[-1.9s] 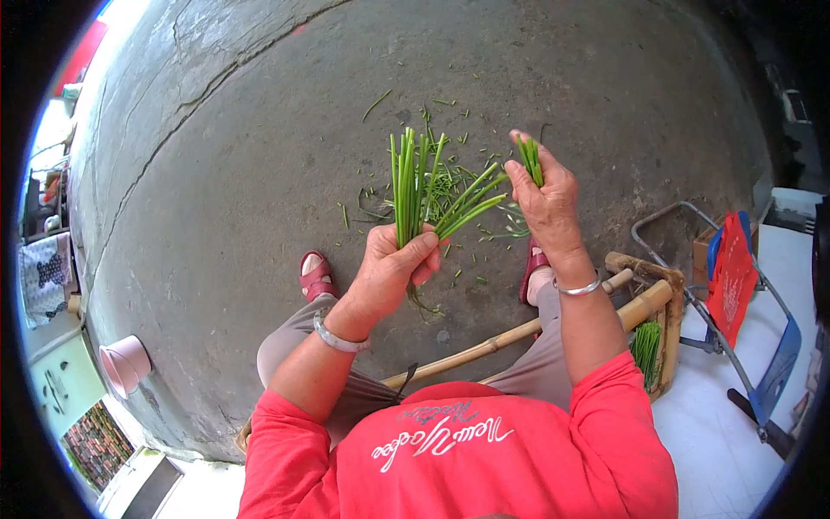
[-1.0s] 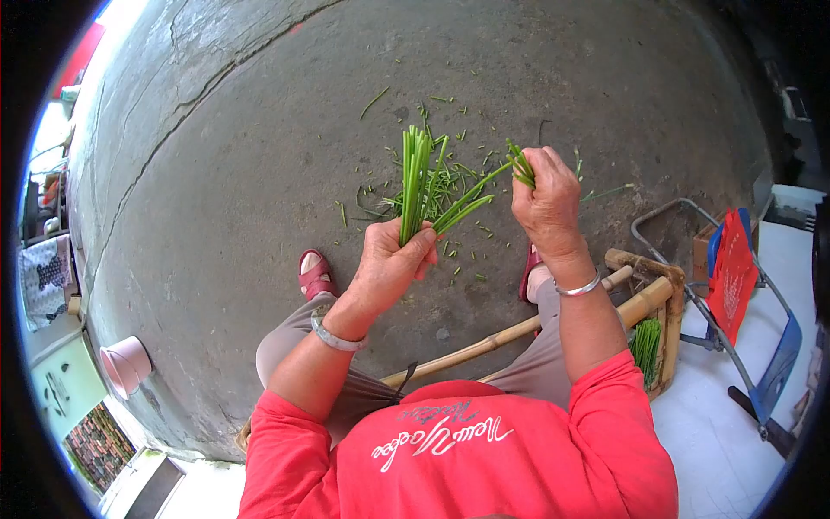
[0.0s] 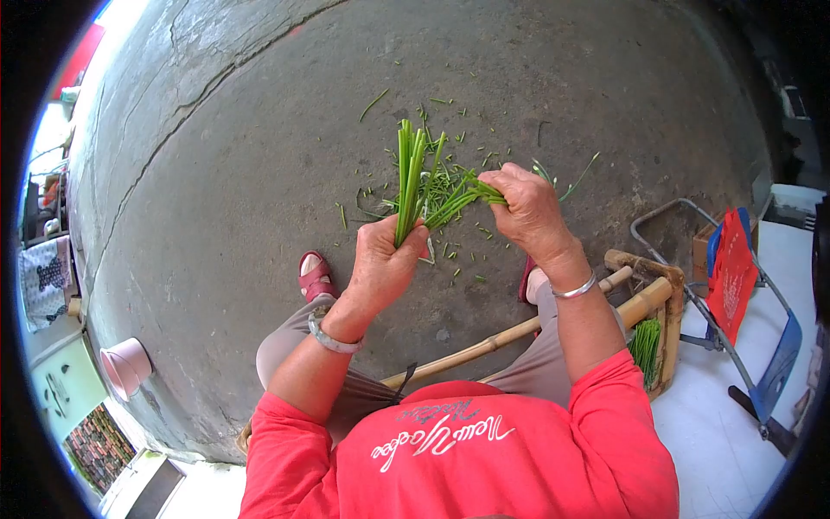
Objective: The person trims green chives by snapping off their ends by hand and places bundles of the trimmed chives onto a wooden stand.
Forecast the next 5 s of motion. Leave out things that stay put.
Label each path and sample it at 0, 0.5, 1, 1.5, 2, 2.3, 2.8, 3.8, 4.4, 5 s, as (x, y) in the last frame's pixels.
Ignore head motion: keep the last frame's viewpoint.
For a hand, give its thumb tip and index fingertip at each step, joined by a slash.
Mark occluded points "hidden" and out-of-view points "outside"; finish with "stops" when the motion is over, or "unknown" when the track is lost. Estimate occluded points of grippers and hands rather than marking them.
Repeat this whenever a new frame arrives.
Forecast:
bunch of green chives: (409, 195) (410, 195) (403, 193) (408, 194) (400, 190) (386, 192) (408, 198) (431, 205) (412, 197) (417, 199)
bunch of green chives: (494, 193) (510, 175) (503, 180) (516, 174) (530, 162) (497, 190) (500, 192) (514, 185) (523, 180) (489, 198)
left hand: (424, 228)/(426, 236) (425, 229)/(426, 235) (422, 226)/(426, 233) (426, 227)/(430, 234) (421, 224)/(425, 236) (415, 219)/(423, 222) (429, 228)/(439, 226) (447, 240)/(456, 250) (433, 232)/(445, 241) (431, 229)/(447, 243)
right hand: (494, 194)/(484, 176) (507, 178)/(511, 173) (494, 183)/(490, 164) (509, 177)/(507, 173) (510, 162)/(516, 169) (475, 181)/(464, 180) (477, 189)/(458, 183) (496, 166)/(481, 170) (498, 177)/(504, 177) (464, 199)/(455, 202)

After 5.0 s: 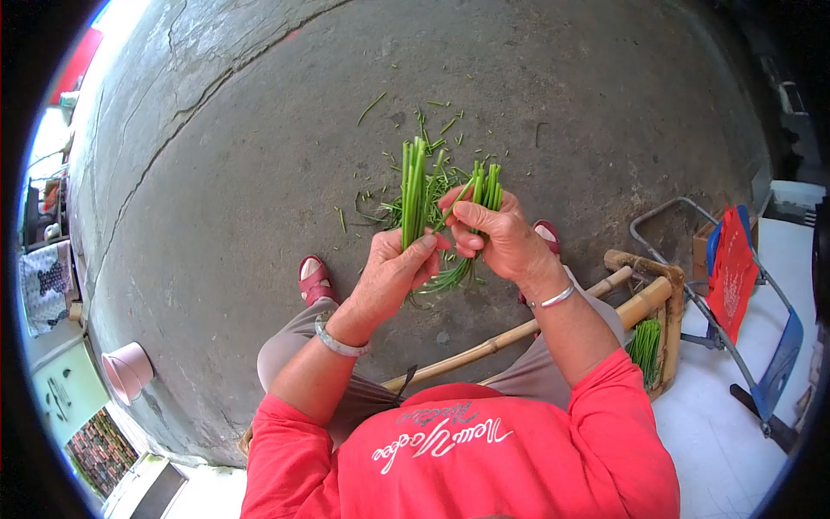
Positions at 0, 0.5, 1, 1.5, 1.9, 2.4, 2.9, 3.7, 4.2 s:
bunch of green chives: (414, 204) (437, 214) (391, 196) (385, 194) (389, 197) (411, 204) (443, 223) (403, 205) (409, 206)
bunch of green chives: (485, 201) (506, 190) (514, 177) (505, 184) (502, 178) (487, 199) (497, 189) (529, 171) (522, 175)
left hand: (428, 233)/(444, 246) (445, 248)/(457, 269) (414, 225)/(426, 237) (409, 220)/(420, 234) (414, 224)/(424, 236) (432, 232)/(448, 241) (451, 255)/(466, 275) (425, 231)/(436, 240) (431, 235)/(437, 243)
right hand: (460, 203)/(451, 206) (486, 174)/(476, 180) (485, 178)/(489, 195) (485, 190)/(492, 196) (485, 183)/(498, 187) (466, 194)/(453, 196) (474, 186)/(464, 192) (500, 166)/(491, 164) (490, 178)/(486, 181)

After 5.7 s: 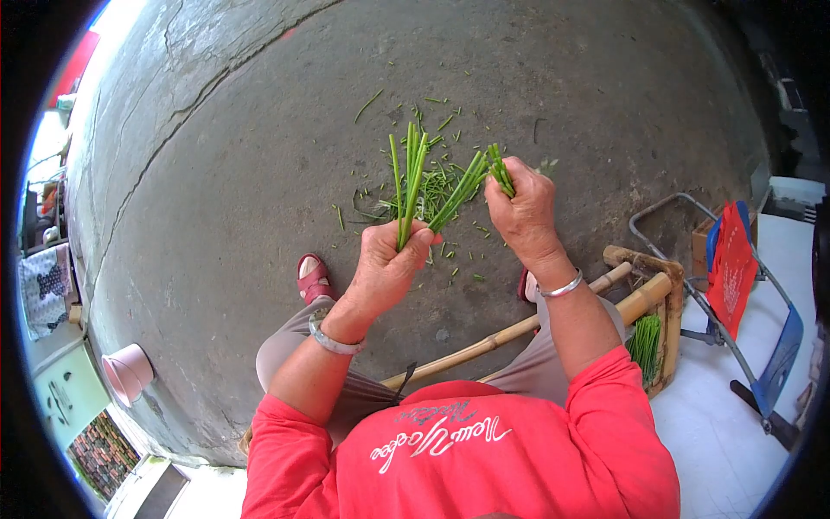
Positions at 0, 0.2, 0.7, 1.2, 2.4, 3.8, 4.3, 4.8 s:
bunch of green chives: (409, 201) (408, 200) (396, 199) (401, 200) (394, 199) (396, 198) (416, 206) (430, 211)
bunch of green chives: (502, 175) (504, 173) (491, 189) (513, 170) (505, 182) (513, 180) (492, 193) (499, 185)
left hand: (431, 231)/(436, 244) (431, 232)/(439, 246) (421, 227)/(429, 239) (422, 229)/(432, 240) (418, 233)/(426, 247) (426, 224)/(442, 234) (441, 238)/(451, 247) (446, 238)/(459, 254)
right hand: (492, 182)/(497, 178) (496, 178)/(501, 178) (485, 187)/(480, 168) (507, 174)/(508, 166) (491, 190)/(495, 180) (494, 163)/(484, 169) (470, 185)/(457, 188) (479, 176)/(465, 177)

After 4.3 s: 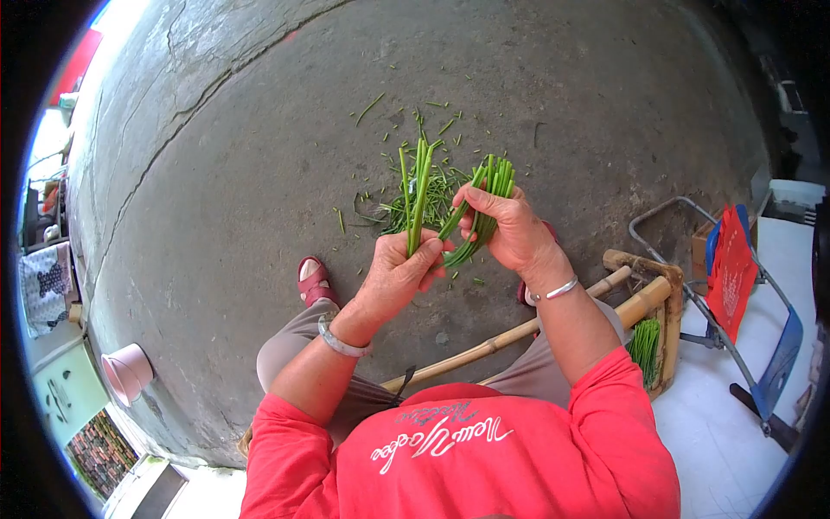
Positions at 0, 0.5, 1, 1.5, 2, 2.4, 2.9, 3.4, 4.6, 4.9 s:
bunch of green chives: (416, 210) (430, 215) (418, 209) (408, 210) (409, 209) (414, 210) (396, 205) hidden (389, 202) (392, 203)
bunch of green chives: (492, 197) (498, 190) (503, 188) (504, 186) (500, 185) (502, 185) (517, 178) (525, 173) (504, 186) (502, 189)
left hand: (441, 242)/(450, 251) (445, 242)/(459, 258) (439, 237)/(456, 251) (434, 235)/(448, 246) (435, 238)/(444, 245) (437, 240)/(446, 247) (430, 233)/(439, 234) unknown
right hand: (470, 189)/(457, 192) (479, 181)/(465, 182) (476, 186)/(466, 185) (478, 186)/(469, 188) (475, 190)/(479, 199) (475, 189)/(481, 199) (485, 180)/(476, 177) (494, 180)/(491, 179) (492, 184)/(490, 167) (497, 187)/(495, 176)

